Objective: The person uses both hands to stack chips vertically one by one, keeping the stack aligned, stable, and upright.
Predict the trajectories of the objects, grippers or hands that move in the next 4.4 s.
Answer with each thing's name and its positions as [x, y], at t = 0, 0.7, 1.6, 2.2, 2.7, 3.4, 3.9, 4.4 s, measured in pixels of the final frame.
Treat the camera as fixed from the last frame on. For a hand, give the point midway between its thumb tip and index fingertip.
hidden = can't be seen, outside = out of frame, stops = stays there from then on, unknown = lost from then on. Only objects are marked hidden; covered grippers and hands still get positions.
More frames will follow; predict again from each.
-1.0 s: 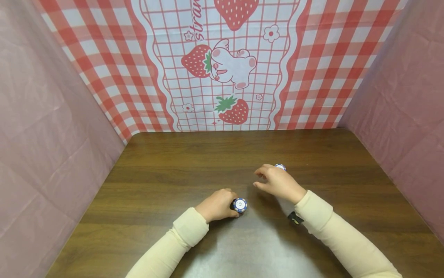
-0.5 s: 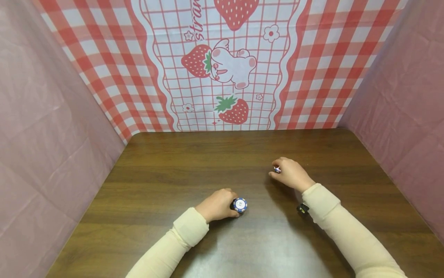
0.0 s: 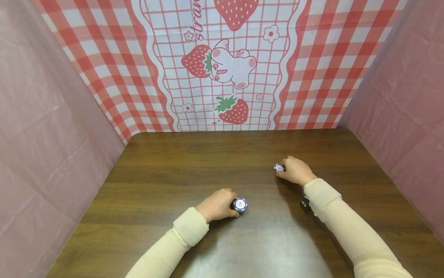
blue and white poker chip: [279, 168] [279, 168] [276, 172] [262, 177] [251, 188] [243, 199] [241, 203] [240, 204]
right hand: [283, 171] [283, 171] [283, 174] [266, 178] [255, 188] [248, 200] [246, 203] [244, 204]

